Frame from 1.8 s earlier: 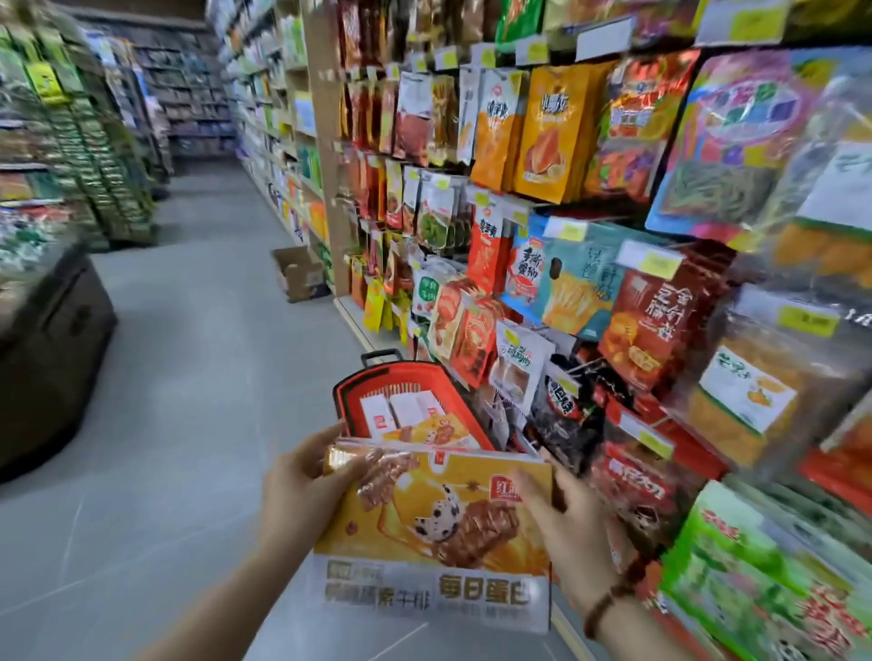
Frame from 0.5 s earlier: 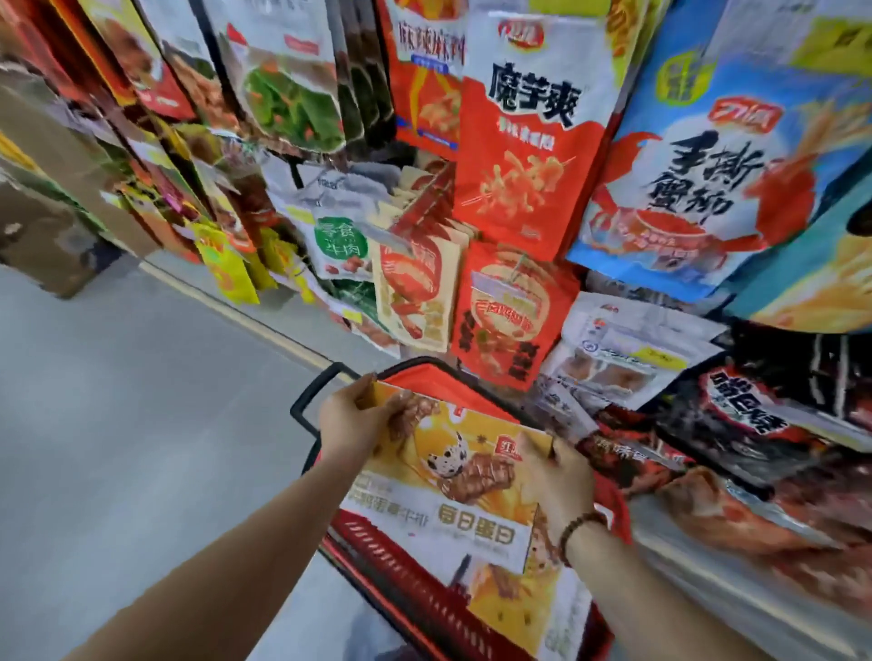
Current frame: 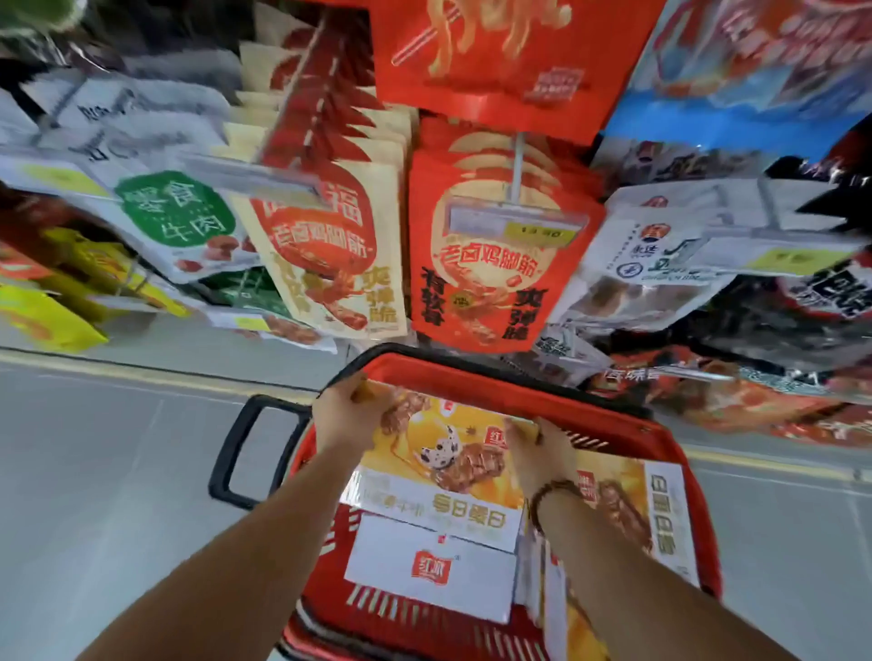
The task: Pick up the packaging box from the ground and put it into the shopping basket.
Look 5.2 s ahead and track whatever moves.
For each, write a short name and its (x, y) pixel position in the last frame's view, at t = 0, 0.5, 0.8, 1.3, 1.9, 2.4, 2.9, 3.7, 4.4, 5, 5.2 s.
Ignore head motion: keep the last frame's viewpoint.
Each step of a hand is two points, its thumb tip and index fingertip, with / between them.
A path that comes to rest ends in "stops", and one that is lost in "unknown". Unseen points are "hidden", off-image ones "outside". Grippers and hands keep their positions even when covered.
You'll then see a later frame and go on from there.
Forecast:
left hand: (393, 393)/(386, 393) (418, 423)/(397, 374) (486, 453)/(477, 398) unknown
right hand: (510, 415)/(527, 415) (482, 439)/(516, 417) (587, 467)/(603, 415) unknown

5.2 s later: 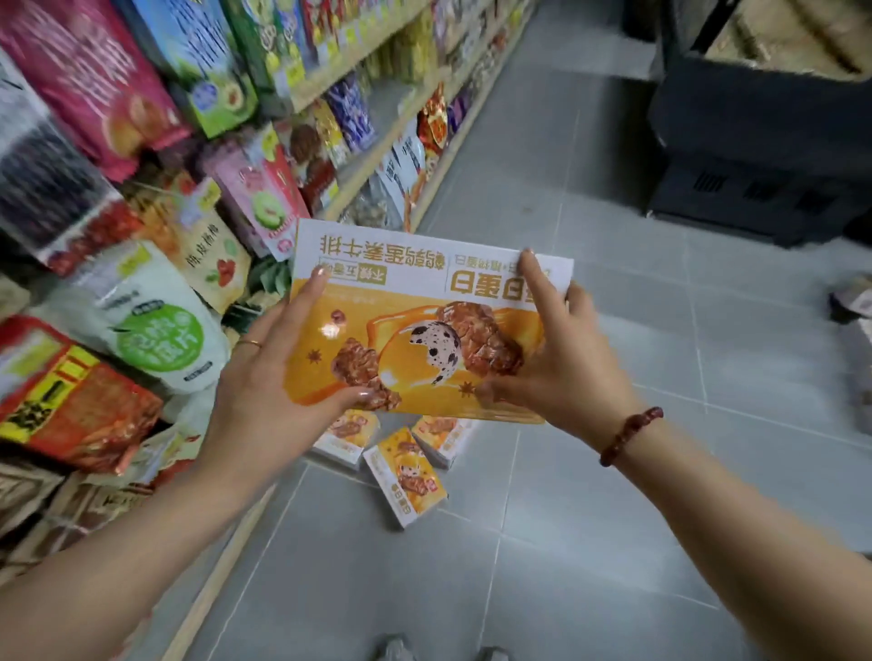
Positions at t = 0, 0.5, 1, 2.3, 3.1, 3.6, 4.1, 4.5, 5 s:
yellow and white snack box: (429, 323) (176, 237) hidden hidden hidden hidden hidden hidden hidden
right hand: (478, 391)/(520, 250) (318, 335)/outside unknown

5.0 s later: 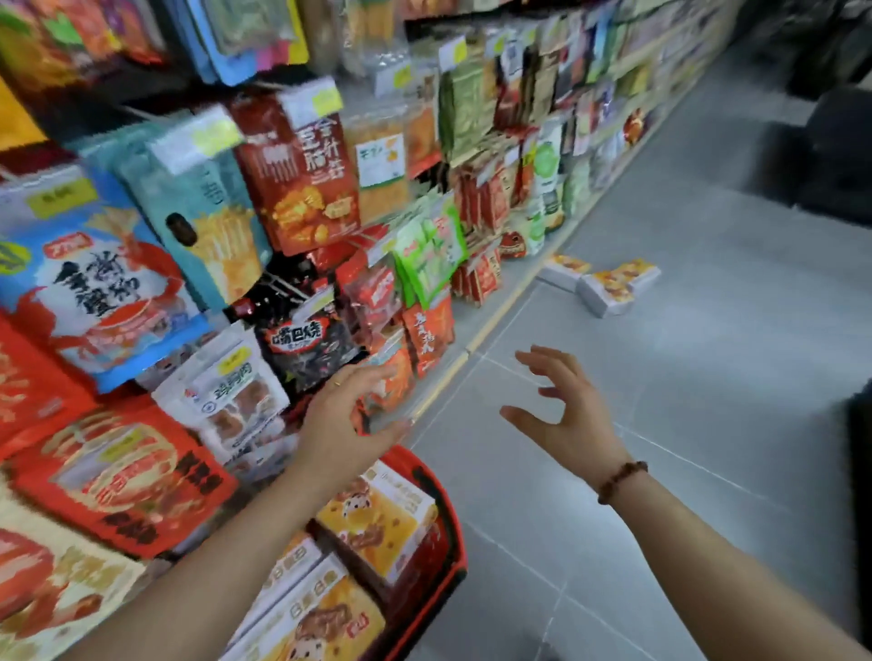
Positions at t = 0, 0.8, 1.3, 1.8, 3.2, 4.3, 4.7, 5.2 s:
yellow and white snack box: (635, 277) (635, 277) (635, 277) (635, 277) (636, 271) (649, 137) (692, 93) (647, 151)
left hand: (412, 419)/(405, 370) (682, 242)/(677, 213) (709, 190)/(700, 171) (712, 158)/(704, 141) (640, 271)/(620, 270) (664, 152)/(648, 125) (709, 123)/(717, 75) (669, 177)/(674, 146)
right hand: (501, 411)/(511, 356) (737, 245)/(755, 220) (754, 192)/(764, 175) (755, 164)/(758, 150) (650, 261)/(639, 255) (659, 138)/(640, 111) (688, 100)/(670, 61) (637, 155)/(614, 118)

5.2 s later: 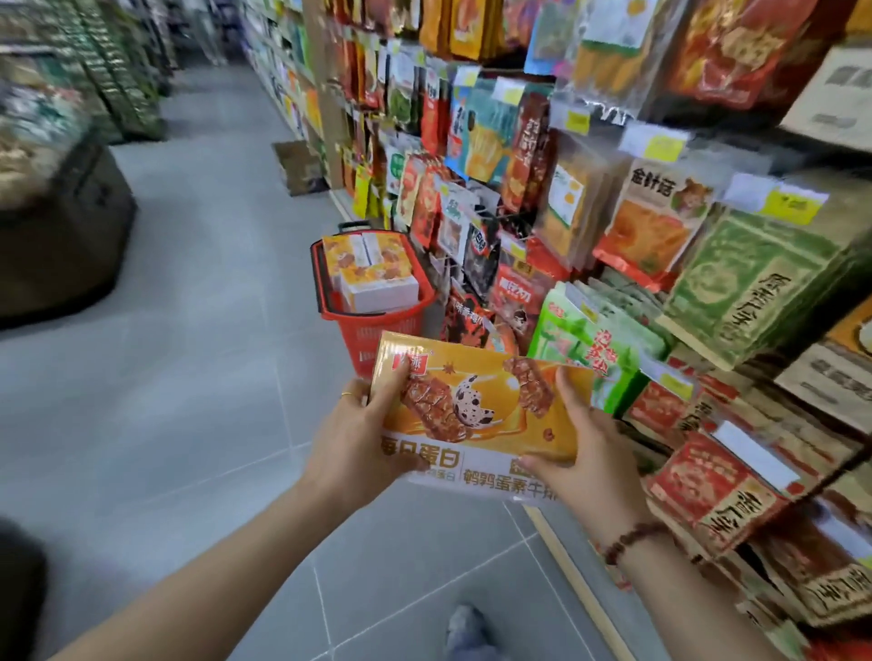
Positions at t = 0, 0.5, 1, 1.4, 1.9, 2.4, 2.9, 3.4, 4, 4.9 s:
yellow and white snack box: (480, 417) (436, 292) (383, 241) (377, 237) (376, 255) (374, 261) stops
left hand: (421, 458)/(402, 349) (409, 317)/(378, 248) (365, 251)/(342, 217) (361, 239)/(341, 217) (363, 255)/(346, 241) (354, 257)/(346, 244) (391, 194)/(396, 184) (445, 233)/(468, 228) (419, 445)/(466, 463) outside
right hand: (514, 455)/(564, 361) (464, 302)/(478, 240) (401, 239)/(408, 206) (391, 233)/(393, 211) (391, 249)/(389, 233) (389, 255)/(393, 242) (408, 210)/(419, 206) (450, 266)/(471, 257) (376, 513)/(390, 537) outside

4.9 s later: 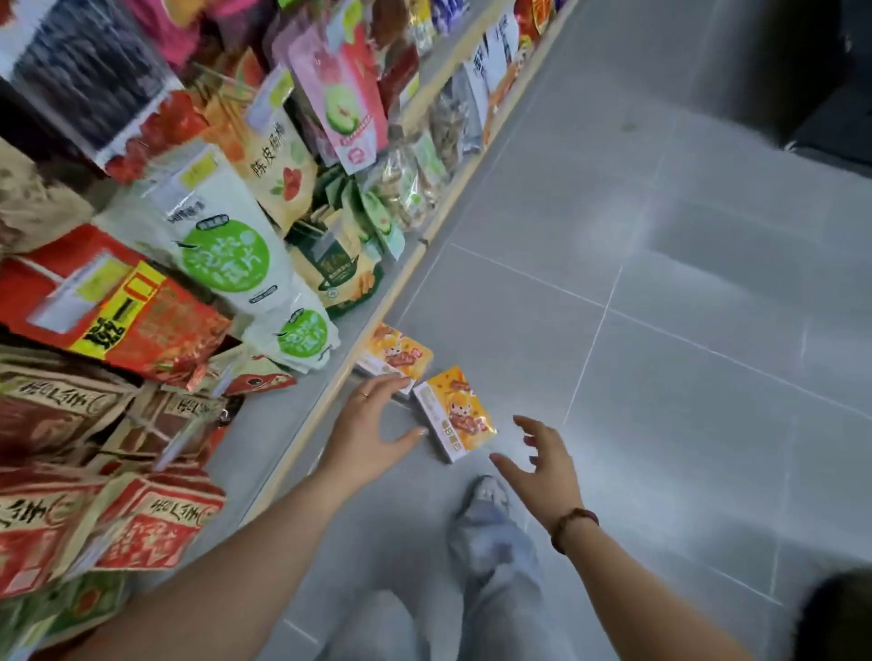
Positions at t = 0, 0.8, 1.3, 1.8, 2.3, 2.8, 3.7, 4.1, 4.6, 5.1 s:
yellow and white snack box: (454, 413) (460, 408) (461, 403) (465, 291) (386, 29) (43, 80) hidden hidden hidden hidden
left hand: (421, 426)/(409, 378) (444, 404)/(446, 376) (450, 400)/(450, 362) (442, 308)/(419, 247) (344, 110)/outside (75, 239)/outside unknown
right hand: (493, 458)/(507, 420) (456, 432)/(496, 423) (457, 427)/(501, 413) (482, 324)/(527, 269) (456, 103)/outside (237, 147)/outside unknown

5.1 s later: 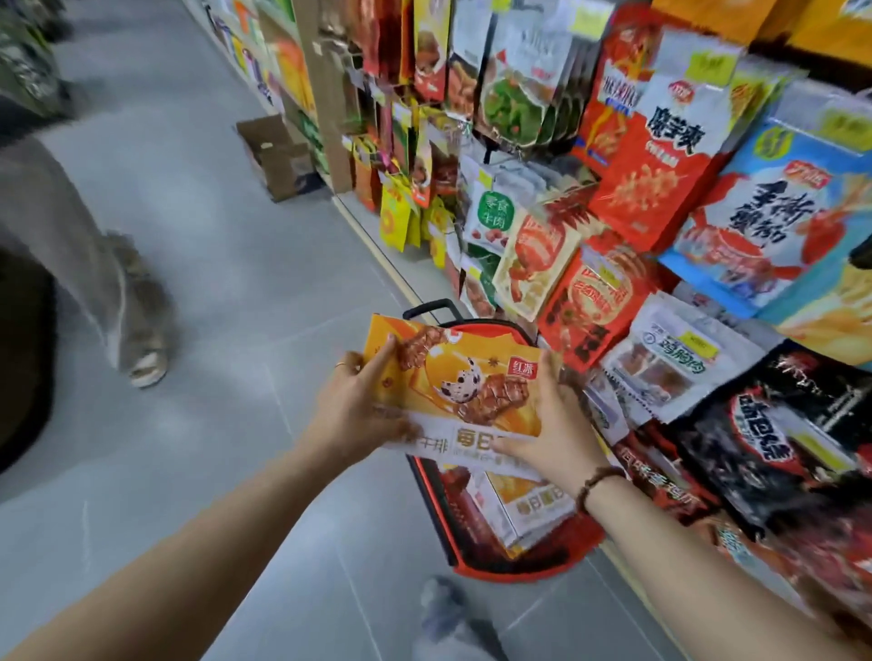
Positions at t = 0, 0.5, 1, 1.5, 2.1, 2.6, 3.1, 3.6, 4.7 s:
yellow and white snack box: (456, 395) (480, 321) (516, 337) (527, 344) (511, 307) hidden hidden hidden hidden
left hand: (415, 421)/(389, 332) (447, 337)/(451, 284) (491, 344)/(513, 314) (506, 349)/(527, 326) (580, 332)/(628, 314) outside unknown
right hand: (486, 436)/(550, 339) (492, 356)/(539, 303) (510, 367)/(563, 356) (527, 382)/(561, 371) (610, 400)/(648, 399) unknown

